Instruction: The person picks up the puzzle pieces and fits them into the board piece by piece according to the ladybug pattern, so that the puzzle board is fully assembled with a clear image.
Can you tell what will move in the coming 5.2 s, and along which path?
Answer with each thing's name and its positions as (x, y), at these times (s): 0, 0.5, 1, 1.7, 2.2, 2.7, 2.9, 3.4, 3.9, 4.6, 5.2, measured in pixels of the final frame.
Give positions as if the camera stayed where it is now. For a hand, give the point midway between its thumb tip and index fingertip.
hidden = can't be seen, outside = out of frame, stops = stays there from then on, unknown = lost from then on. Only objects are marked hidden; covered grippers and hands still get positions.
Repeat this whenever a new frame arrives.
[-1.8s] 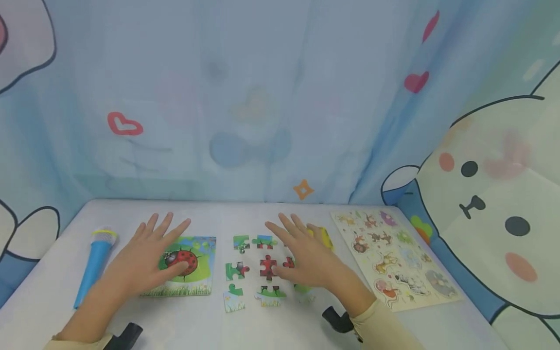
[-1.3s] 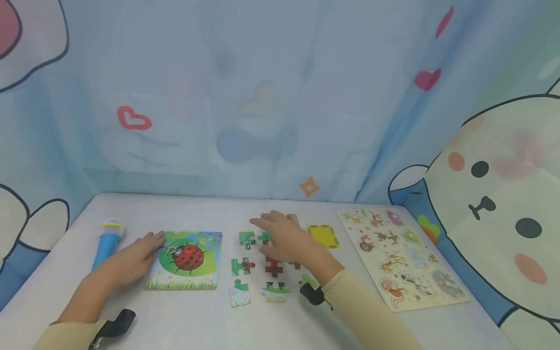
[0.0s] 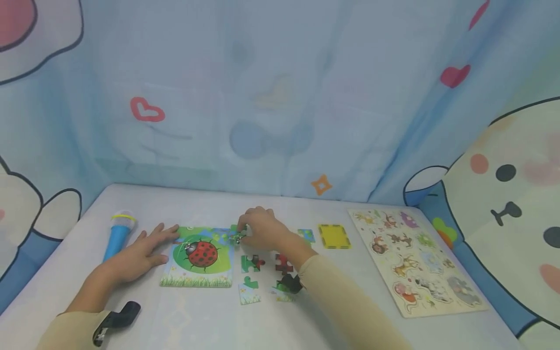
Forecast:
green corner puzzle piece with ladybug antenna: (237, 235) (203, 238) (184, 234) stops
blue, green and red edge puzzle piece: (278, 236) (278, 236) (278, 236) (278, 236) (279, 235) (279, 234) (276, 232) (247, 234) (217, 237) (201, 234) (203, 236)
right hand: (257, 236) (223, 241) (209, 241) (222, 231) (272, 219) (297, 235) (295, 233) (266, 234) (236, 237) (225, 238) (240, 230)

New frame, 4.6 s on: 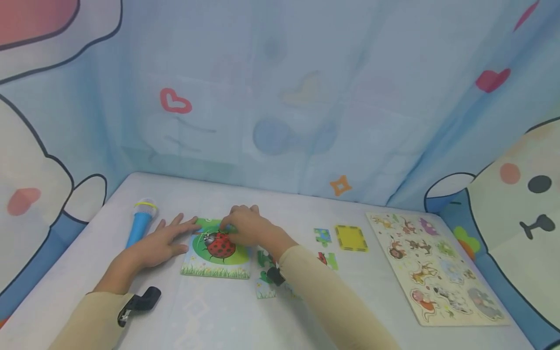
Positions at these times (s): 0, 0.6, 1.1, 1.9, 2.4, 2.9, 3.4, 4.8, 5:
blue and green corner puzzle piece: (323, 236) (323, 236) (323, 236) (322, 236) (300, 231) (268, 233) (244, 231) stops
right hand: (242, 233) (257, 225) (302, 222) (338, 236) (318, 232) (287, 232) (268, 232) (283, 251) (285, 257)

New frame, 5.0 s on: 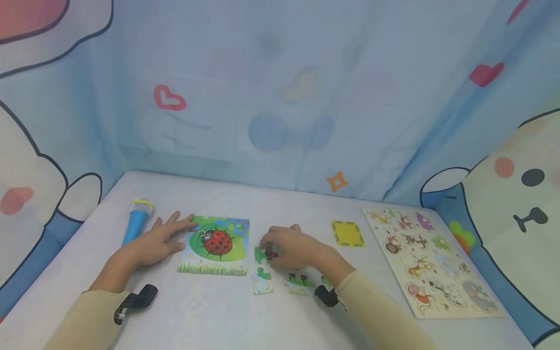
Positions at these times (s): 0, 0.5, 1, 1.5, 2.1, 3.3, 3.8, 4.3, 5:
green edge puzzle piece with ladybug face: (263, 254) (256, 246) (237, 239) (207, 240) (196, 241) stops
red black-spotted puzzle piece: (297, 256) (297, 256) (297, 256) (297, 256) (297, 256) hidden hidden (297, 257) (268, 244)
right hand: (282, 253) (277, 247) (258, 244) (234, 244) (220, 244) (244, 242) (287, 244) (309, 255) (285, 245)

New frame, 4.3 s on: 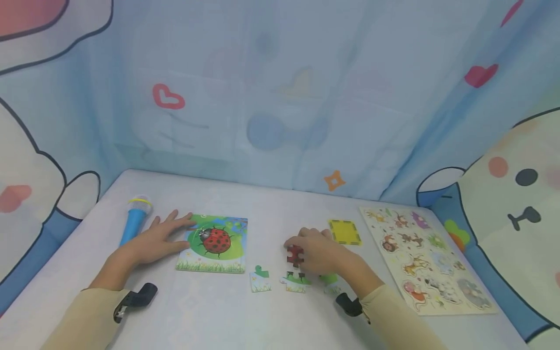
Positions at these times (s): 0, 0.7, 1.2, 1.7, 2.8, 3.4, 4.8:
red black-spotted puzzle piece: (295, 255) (266, 242) (242, 240) (220, 240) (213, 243) stops
right hand: (307, 253) (283, 243) (257, 242) (240, 241) (235, 245) (244, 241) (334, 250)

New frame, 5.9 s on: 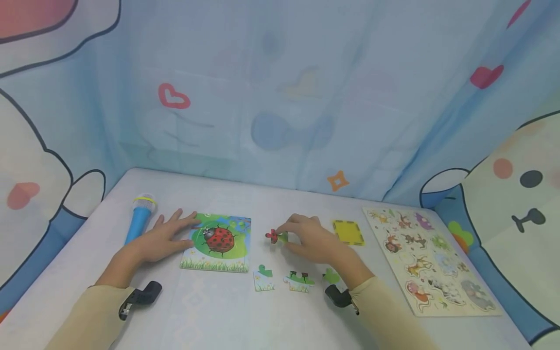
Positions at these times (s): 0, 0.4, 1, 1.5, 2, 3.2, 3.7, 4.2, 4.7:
red and light green edge puzzle piece: (277, 236) (253, 237) (237, 240) stops
grass corner puzzle piece with dark green tab: (263, 279) (263, 279) (263, 279) (263, 279) (263, 279) (240, 261) (212, 257) (198, 258) (194, 259)
right hand: (296, 238) (273, 238) (254, 241) (257, 242) (273, 253) (257, 260) (233, 256) (217, 255) (215, 254)

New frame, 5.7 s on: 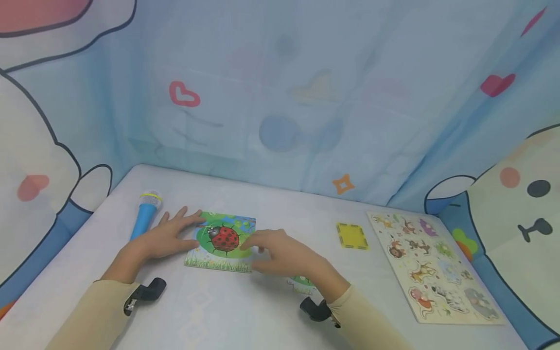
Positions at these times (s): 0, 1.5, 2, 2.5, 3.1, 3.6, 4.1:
grass edge puzzle piece with ladybug legs: (302, 285) (296, 273) (272, 263) (243, 255) (221, 258) stops
right hand: (263, 254) (308, 270) (286, 259) (260, 252) (239, 255) (238, 256) (265, 256)

